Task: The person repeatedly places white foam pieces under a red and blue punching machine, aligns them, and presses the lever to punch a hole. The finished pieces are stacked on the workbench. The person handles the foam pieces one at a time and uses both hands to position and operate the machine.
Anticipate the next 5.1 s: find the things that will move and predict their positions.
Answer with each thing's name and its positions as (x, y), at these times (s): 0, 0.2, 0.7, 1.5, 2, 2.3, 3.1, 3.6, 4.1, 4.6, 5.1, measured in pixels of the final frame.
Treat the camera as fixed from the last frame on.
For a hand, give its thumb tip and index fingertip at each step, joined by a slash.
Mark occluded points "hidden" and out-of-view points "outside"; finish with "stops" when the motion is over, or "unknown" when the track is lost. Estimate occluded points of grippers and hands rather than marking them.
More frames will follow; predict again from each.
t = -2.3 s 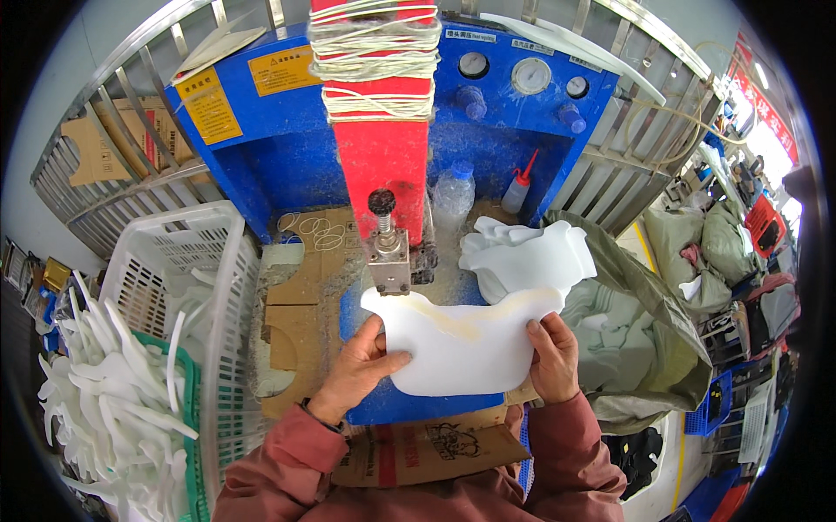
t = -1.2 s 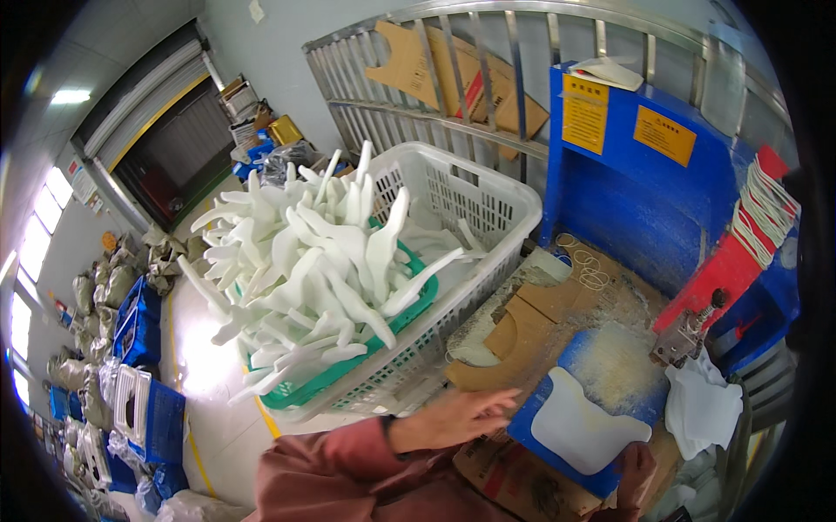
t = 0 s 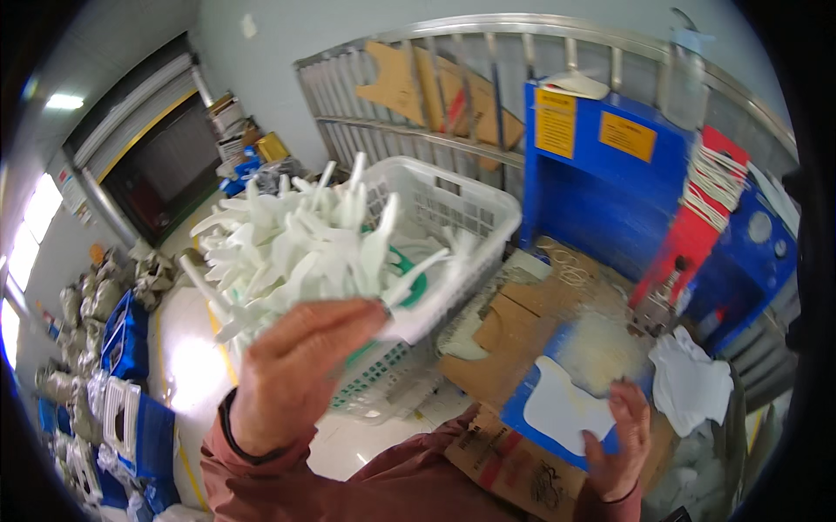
white foam sheet: (564, 407) (564, 407) (564, 407) (564, 407) (564, 407) (564, 407) (573, 413) (580, 418) (578, 420) (555, 395) (551, 398)
curved white foam strip: (425, 298) (521, 403) (562, 432) (565, 393) (562, 392) (561, 393) (577, 403) (579, 405) (579, 407) (562, 392) (563, 399)
left hand: (337, 339)/(366, 312) (466, 381)/(492, 371) (529, 401)/(539, 386) (532, 367)/(539, 357) (531, 366)/(537, 357) (530, 368)/(534, 360) (555, 386)/(569, 374) (565, 404)/(579, 389) (565, 405)/(577, 392) (583, 420)/(596, 411) (581, 424)/(594, 412)
right hand: (579, 435)/(601, 409) (520, 445)/(538, 400) (555, 463)/(574, 430) (559, 417)/(571, 389) (556, 416)/(568, 391) (557, 414)/(567, 392) (605, 419)/(611, 409) (608, 418)/(612, 409) (605, 415)/(610, 407) (610, 417)/(618, 410) (611, 423)/(614, 422)

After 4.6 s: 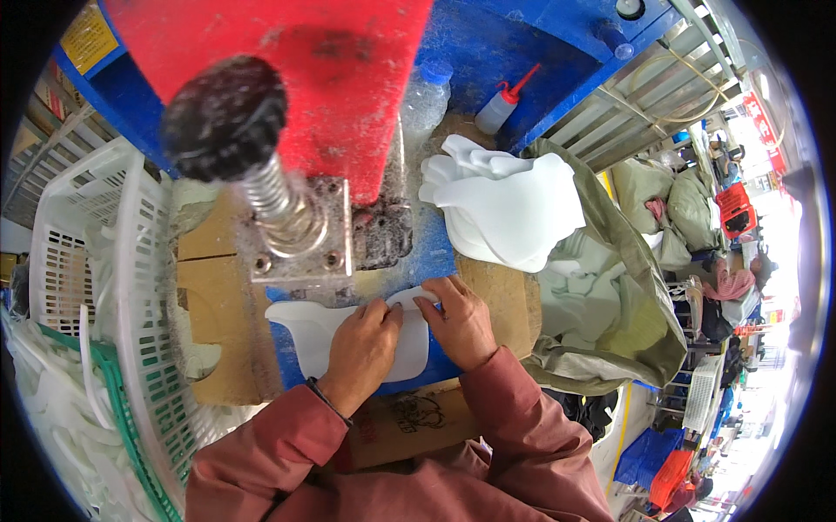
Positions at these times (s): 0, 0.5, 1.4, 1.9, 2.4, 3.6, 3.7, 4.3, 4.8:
curved white foam strip: (337, 317) (347, 318) (406, 301) (346, 317) (347, 306) (357, 297) (356, 294) (361, 291) (365, 289)
left hand: (390, 329)/(397, 308) (391, 333)/(396, 309) (395, 333)/(395, 308) (393, 329)/(397, 305) (398, 316)/(400, 302) (392, 313)/(400, 292) (394, 310)/(401, 292) (395, 309)/(405, 295) (399, 308)/(409, 293)
right hand: (422, 301)/(426, 287) (431, 302)/(434, 294) (439, 288)/(442, 287) (435, 289)/(450, 287) (451, 269)/(457, 272) (440, 263)/(448, 268) (440, 263)/(448, 269) (440, 258)/(449, 264) (433, 271)/(443, 269)

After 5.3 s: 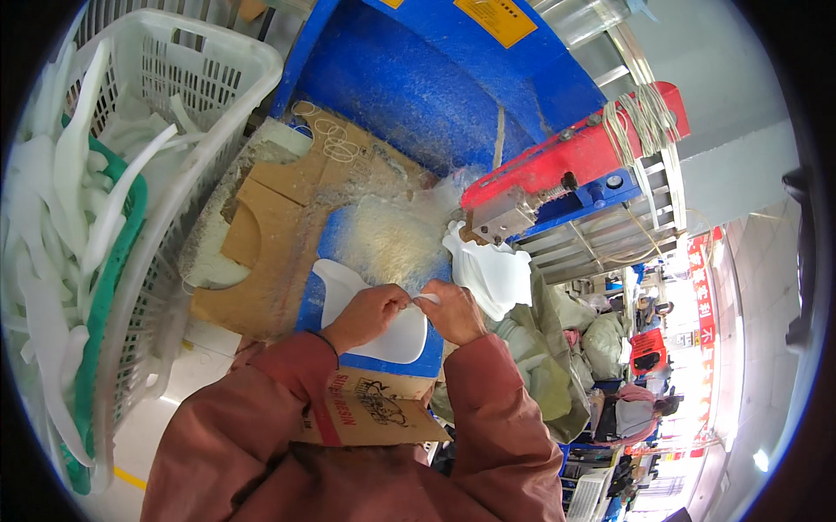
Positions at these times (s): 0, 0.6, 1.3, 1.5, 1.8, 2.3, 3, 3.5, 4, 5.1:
white foam sheet: (379, 329) (400, 330) (475, 332) (509, 349) (492, 370) (461, 354) (456, 327) (454, 323) (448, 328) (463, 325)
curved white foam strip: (359, 287) (380, 302) (384, 348) (393, 354) (358, 378) (371, 347) (362, 347) (361, 348) (359, 348) (352, 339)
left hand: (399, 307)/(406, 303) (337, 334)/(344, 329) (250, 303)/(249, 269) (279, 325)/(265, 261) (250, 295)/(246, 243) (301, 323)/(307, 296) (293, 313)/(298, 295) (292, 311)/(298, 295) (289, 306)/(294, 295) (364, 402)/(376, 342)
right hand: (419, 302)/(424, 297) (421, 314)/(430, 307) (452, 382)/(464, 369) (451, 385)/(462, 374) (431, 383)/(437, 370) (411, 368)/(419, 358) (410, 367)/(418, 356) (410, 367)/(416, 356) (409, 362)/(411, 349) (401, 356)/(404, 346)

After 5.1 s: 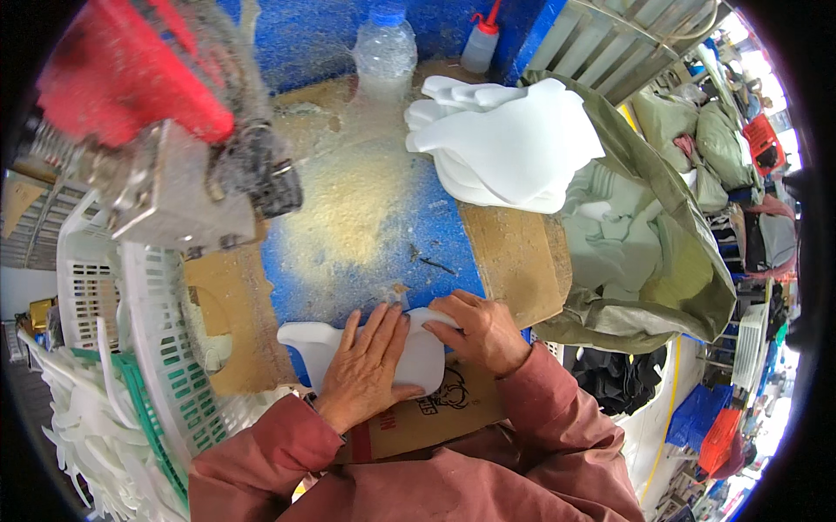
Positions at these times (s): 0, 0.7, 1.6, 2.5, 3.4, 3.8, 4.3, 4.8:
white foam sheet: (379, 355) (389, 372) (386, 427) (383, 418) (104, 223) stops
curved white foam strip: (366, 335) (389, 334) (386, 417) (391, 390) hidden hidden hidden hidden
white foam sheet: (512, 146) (512, 146) (512, 146) (512, 146) (512, 146) (523, 122) (626, 138) (307, 362)
left hand: (418, 390)/(402, 318) (377, 342)/(359, 295) (337, 417)/(335, 391) (315, 422)/(328, 407) (248, 412)/(254, 384) (300, 402)/(309, 373) (337, 399)/(355, 345) (286, 392)/(269, 342)
right hand: (433, 326)/(434, 310) (442, 329)/(443, 313) (451, 435)/(435, 428) (490, 364)/(485, 348) (305, 328)/(286, 301) (523, 176)/(518, 149) (641, 271)/(660, 241) (432, 314)/(432, 273)

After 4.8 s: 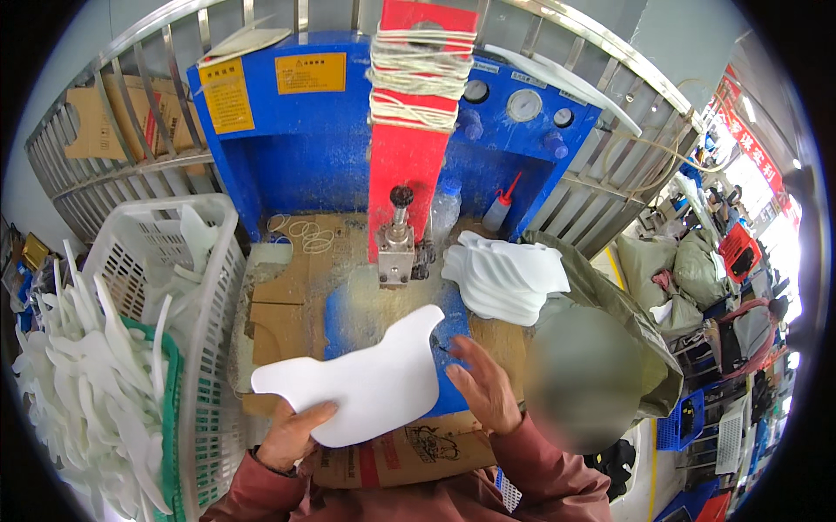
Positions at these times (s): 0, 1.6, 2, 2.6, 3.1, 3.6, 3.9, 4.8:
white foam sheet: (363, 384) (359, 336) (380, 318) (374, 318) (401, 327) (423, 338) (437, 345) (451, 363)
left hand: (333, 407)/(327, 372) (318, 346)/(320, 322) (338, 329)/(340, 308) (327, 325)/(328, 295) (351, 334)/(352, 303) (378, 341)/(374, 302) (399, 347)/(395, 306) (408, 371)/(404, 351)
right hand: (450, 369)/(452, 346) (424, 312)/(417, 297) (445, 299)/(437, 286) (441, 298)/(432, 286) (469, 311)/(460, 295) (490, 321)/(481, 307) (504, 329)/(497, 316) (511, 358)/(503, 343)

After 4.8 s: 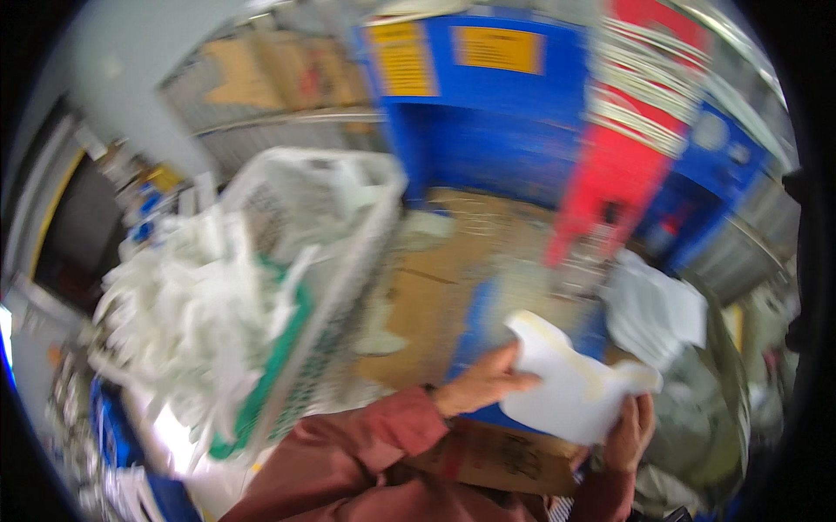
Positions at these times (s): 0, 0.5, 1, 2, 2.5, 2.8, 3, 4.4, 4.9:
white foam sheet: (572, 385) (500, 394) stops
curved white foam strip: hidden (222, 363) (224, 365) (471, 445) (505, 457) (513, 411) (541, 405) (501, 419) (495, 387)
left hand: (531, 381)/(534, 358) (290, 415)/(274, 381) (219, 394)/(199, 360) (402, 461)/(426, 447) (472, 452)/(495, 432) (455, 394)/(467, 371) (399, 397)/(403, 368) (431, 389)/(445, 376) (441, 360)/(447, 349)
right hand: (626, 398)/(625, 379) (595, 393)/(598, 408) (577, 415)/(577, 410) (493, 477)/(501, 438) (498, 476)/(513, 430) (523, 446)/(535, 404) (541, 439)/(554, 394) (505, 454)/(507, 414) (493, 419)/(496, 383)

